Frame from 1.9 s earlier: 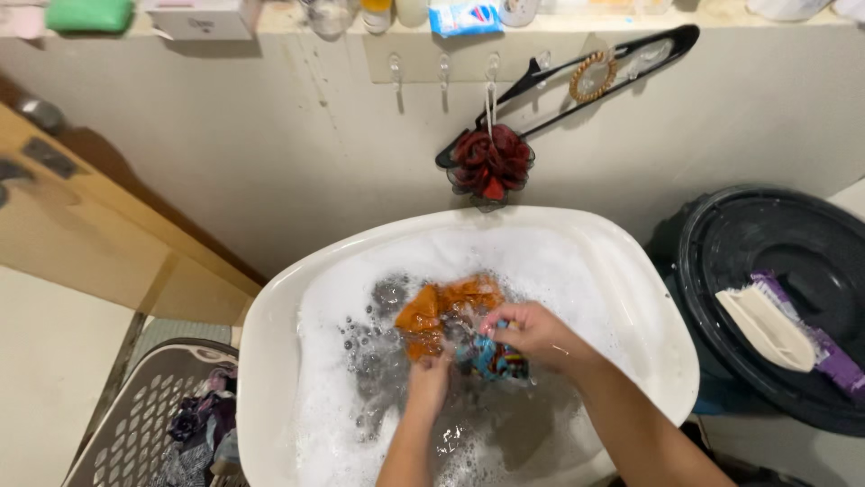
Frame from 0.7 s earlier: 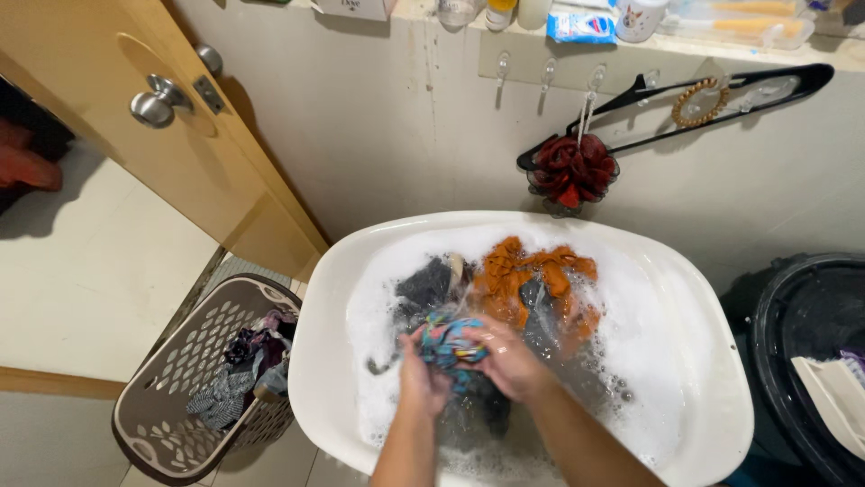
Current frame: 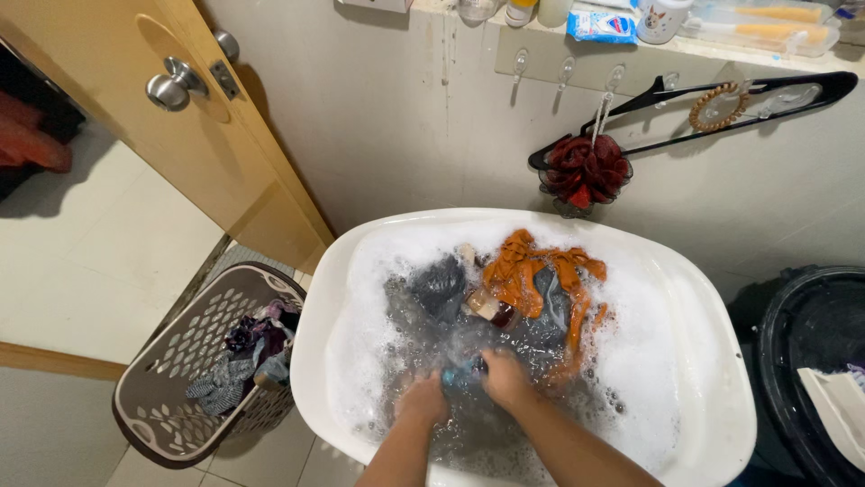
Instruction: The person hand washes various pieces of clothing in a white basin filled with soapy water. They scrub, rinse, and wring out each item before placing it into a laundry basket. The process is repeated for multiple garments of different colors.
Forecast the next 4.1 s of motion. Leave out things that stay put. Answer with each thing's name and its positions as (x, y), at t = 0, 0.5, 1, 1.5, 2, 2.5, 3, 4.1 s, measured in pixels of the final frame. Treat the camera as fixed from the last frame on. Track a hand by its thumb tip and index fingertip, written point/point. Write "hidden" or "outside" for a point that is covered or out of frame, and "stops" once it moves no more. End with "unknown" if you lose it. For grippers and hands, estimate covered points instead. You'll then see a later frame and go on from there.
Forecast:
blue patterned garment: (461, 372) (473, 354) (476, 293) (500, 265) (431, 273) (263, 342) stops
dark gray garment: (438, 287) (438, 287) (438, 287) (438, 287) (438, 287) (462, 362) (480, 291) (454, 326)
left hand: (442, 397)/(438, 362) (475, 329)/(477, 334) (466, 269)/(466, 282) (478, 268)/(485, 280) (389, 252)/(394, 273) (297, 295)/(291, 292) (464, 280)/(484, 284) (442, 374)/(426, 336)
right hand: (481, 366)/(479, 346) (475, 321)/(472, 332) (498, 280)/(485, 298) (491, 269)/(489, 282) (442, 274)/(448, 288) (448, 316)/(458, 312) (510, 236)/(517, 228) (471, 286)/(464, 288)

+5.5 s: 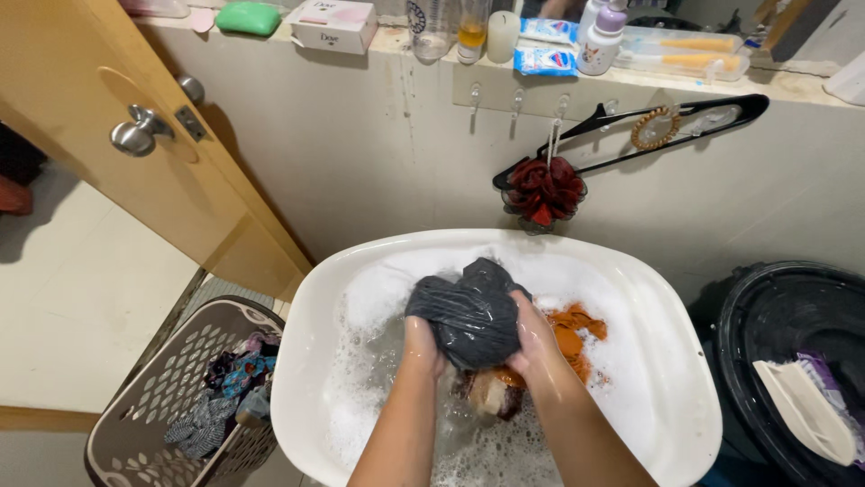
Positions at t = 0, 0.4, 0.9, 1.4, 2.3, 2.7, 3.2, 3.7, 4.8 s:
dark gray garment: (469, 315) (474, 325) (470, 340) (449, 366) (235, 394) stops
cream and brown striped garment: (492, 392) (492, 392) hidden hidden (466, 338) (509, 261) (445, 344) (449, 341) (442, 288)
left hand: (425, 290)/(456, 286) (439, 290)/(459, 285) (479, 291)/(512, 302) (494, 333)/(489, 355) (317, 331)/(297, 310) (451, 296)/(449, 298) (429, 380)/(424, 363) (415, 329)/(429, 326) (443, 287)/(450, 290)
right hand: (507, 285)/(488, 290) (528, 292)/(487, 316) (470, 389)/(474, 368) (452, 427)/(440, 393) (483, 312)/(473, 315) (556, 229)/(541, 218) (480, 373)/(465, 337) (471, 312)/(456, 309) (455, 284)/(448, 294)

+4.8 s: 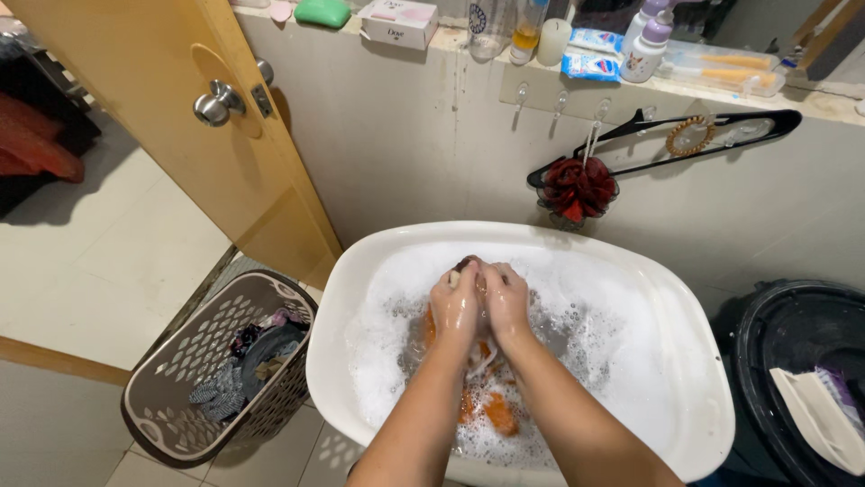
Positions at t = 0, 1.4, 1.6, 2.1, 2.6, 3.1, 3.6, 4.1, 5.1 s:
cream and brown striped garment: (472, 271) (280, 333) stops
orange garment: (484, 399) (496, 265) (514, 289) (480, 334) (517, 273) (523, 304) (496, 288) (505, 297) (205, 337)
left hand: (475, 267)/(480, 271) (471, 273)/(461, 256) (467, 277)/(454, 266) (464, 353)/(447, 324) (472, 259)/(476, 251) (494, 306)/(484, 294) (490, 262)/(472, 256) (492, 273)/(479, 276) (252, 318)/(246, 323)
right hand: (486, 266)/(478, 275) (549, 255)/(555, 249) (597, 268)/(613, 264) (510, 340)/(508, 339) (591, 249)/(568, 251) (570, 278)/(550, 272) (521, 271)/(525, 276) (519, 280)/(513, 284) (467, 360)/(463, 362)

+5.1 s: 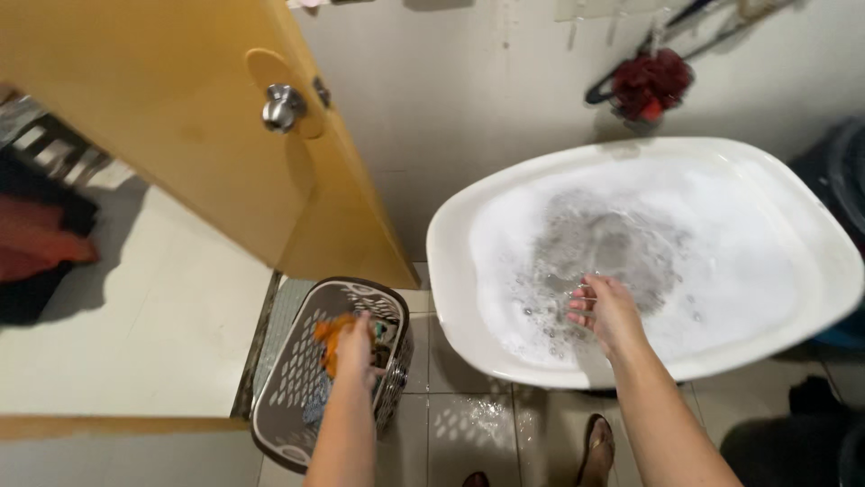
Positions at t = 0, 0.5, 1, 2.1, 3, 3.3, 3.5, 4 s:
pink floral garment: hidden hidden outside outside outside (717, 257) (665, 280) (658, 274)
brown and red patterned garment: hidden hidden outside outside outside (650, 281) (585, 266) (615, 189)
left hand: (367, 311)/(355, 321) (692, 431)/(690, 446) outside outside (820, 353)/(854, 370) (602, 269)/(610, 275) (563, 262)/(538, 248) (638, 306)/(628, 276)
right hand: (588, 276)/(583, 281) outside outside outside outside (724, 236)/(678, 258) (706, 233)/(690, 257) (655, 304)/(668, 271)

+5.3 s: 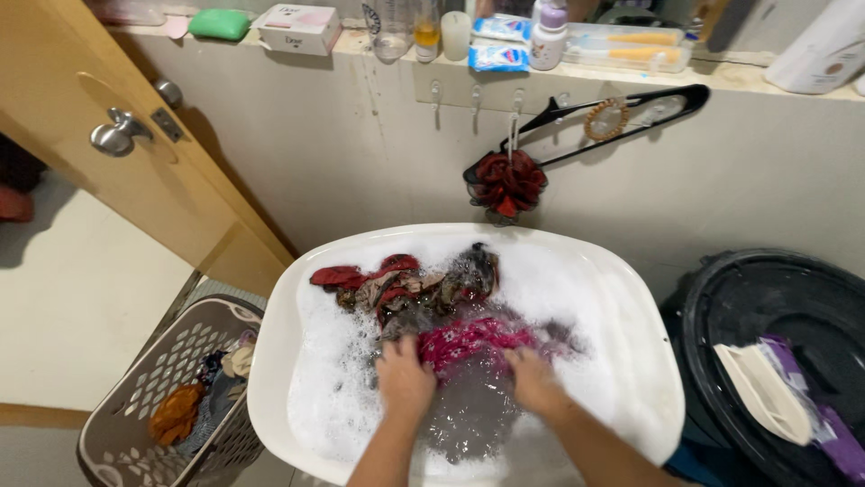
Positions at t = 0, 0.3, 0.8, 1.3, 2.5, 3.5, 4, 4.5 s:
pink floral garment: (470, 341) (449, 344) (561, 281) (487, 352) (475, 296) (450, 317) (446, 330) (217, 305)
left hand: (426, 369)/(416, 351) (457, 402)/(447, 364) (507, 299)/(483, 293) (456, 360)/(435, 332) (415, 302)/(433, 295) (441, 279)/(464, 289) (461, 301)/(464, 310) (180, 318)/(161, 320)
right hand: (510, 378)/(507, 371) (490, 368)/(492, 373) (701, 190)/(683, 199) (522, 355)/(520, 343) (511, 291)/(498, 285) (428, 359)/(435, 335) (423, 368)/(422, 344) (415, 341)/(419, 296)

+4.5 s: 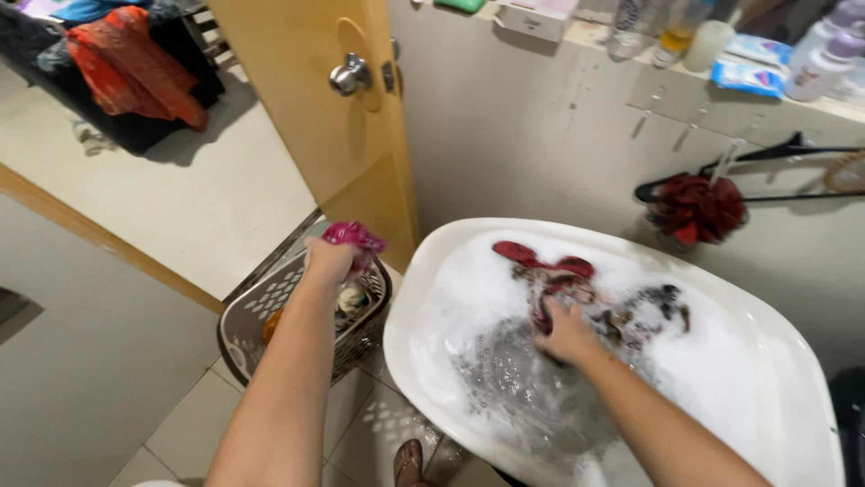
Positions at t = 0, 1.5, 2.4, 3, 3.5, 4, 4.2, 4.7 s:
pink floral garment: (351, 241) (321, 322) stops
brown and red patterned garment: (565, 295) (571, 358) (595, 331) (648, 316) (587, 346) (728, 291) (673, 316) (625, 340)
left hand: (352, 246)/(334, 241) (540, 374)/(549, 342) (532, 271)/(537, 259) (588, 285)/(565, 237) (539, 372)/(518, 325) (605, 284)/(584, 271) (627, 273)/(623, 275) (578, 265)/(609, 278)
right hand: (537, 341)/(551, 298) (582, 400)/(580, 357) (735, 316)/(707, 292) (803, 260)/(789, 240) (609, 332)/(595, 339) outside (792, 351)/(763, 363) (696, 313)/(661, 304)

